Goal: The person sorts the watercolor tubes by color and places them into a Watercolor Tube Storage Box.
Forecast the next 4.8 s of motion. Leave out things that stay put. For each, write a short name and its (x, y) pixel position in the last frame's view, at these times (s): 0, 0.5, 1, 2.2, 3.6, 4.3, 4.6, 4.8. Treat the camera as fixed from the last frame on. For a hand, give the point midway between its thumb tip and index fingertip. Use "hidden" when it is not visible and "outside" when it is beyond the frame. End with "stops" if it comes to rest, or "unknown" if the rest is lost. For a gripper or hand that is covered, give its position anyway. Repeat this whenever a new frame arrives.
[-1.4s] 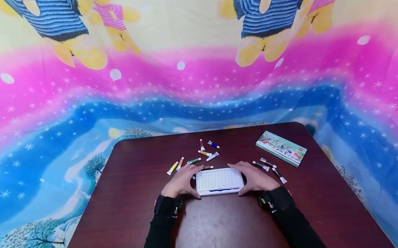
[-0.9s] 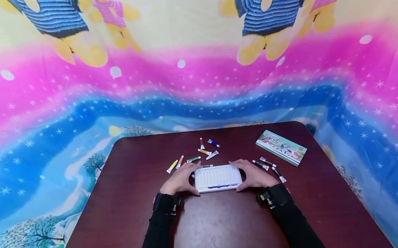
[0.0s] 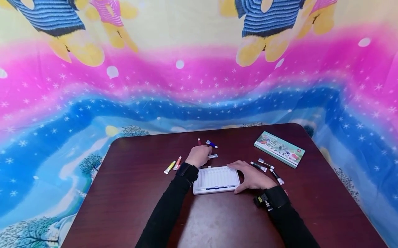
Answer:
white paint tube: (213, 156) (206, 146) (189, 147) (194, 172) (195, 177) stops
left hand: (209, 157) (207, 148) (188, 146) (196, 171) (199, 176) stops

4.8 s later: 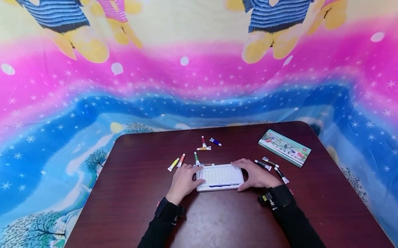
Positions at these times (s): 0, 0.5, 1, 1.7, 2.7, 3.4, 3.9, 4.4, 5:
lemon yellow paint tube: (173, 164) (173, 164) (176, 167) (176, 160) (199, 168) (203, 173) stops
left hand: (204, 175) (196, 169) (173, 169) (178, 159) (201, 168) (206, 173) (207, 175) (208, 174) (201, 179)

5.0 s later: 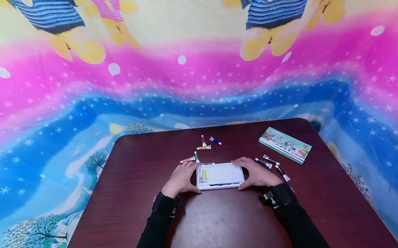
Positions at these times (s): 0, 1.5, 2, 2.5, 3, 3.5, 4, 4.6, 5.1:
orange paint tube: (187, 160) (181, 166) (177, 159) (177, 159) (178, 166) stops
left hand: (201, 178) (179, 169) (179, 160) (178, 160) (178, 167) (192, 166) (205, 177) (204, 176) (203, 147)

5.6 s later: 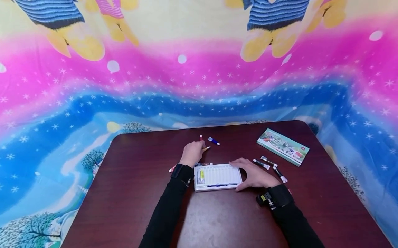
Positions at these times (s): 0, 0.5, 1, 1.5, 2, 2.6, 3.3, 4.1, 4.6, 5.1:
ochre yellow paint tube: (205, 149) (208, 144) (204, 148) (195, 150) (187, 151) (179, 146) (178, 148) (190, 156) (196, 167) (200, 168)
left hand: (205, 150) (208, 144) (202, 143) (187, 148) (185, 147) (181, 144) (176, 140) (191, 152) (199, 167) (203, 167)

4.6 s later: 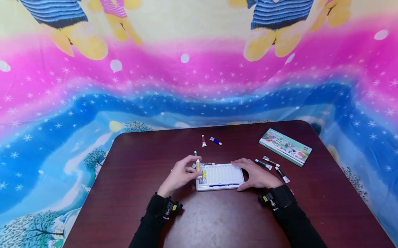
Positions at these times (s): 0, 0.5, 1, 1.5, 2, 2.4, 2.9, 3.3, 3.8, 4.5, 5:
ochre yellow paint tube: (198, 167) (202, 167) (205, 170) (206, 169) (206, 169) (209, 168) (210, 170) (209, 172) (209, 174) stops
left hand: (201, 166) (205, 167) (208, 168) (207, 169) (207, 169) (209, 167) (211, 170) (210, 171) stops

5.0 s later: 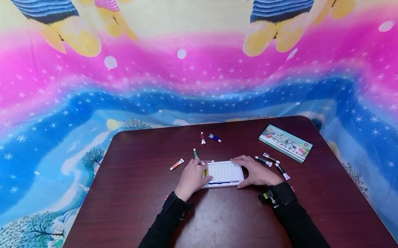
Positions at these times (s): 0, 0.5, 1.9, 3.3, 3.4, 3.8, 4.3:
orange paint tube: (177, 164) (180, 163) (174, 147) (179, 149) (179, 149) (184, 149) (190, 151)
left hand: (211, 172) (182, 160) (172, 141) (181, 146) (181, 146) (187, 147) (193, 151)

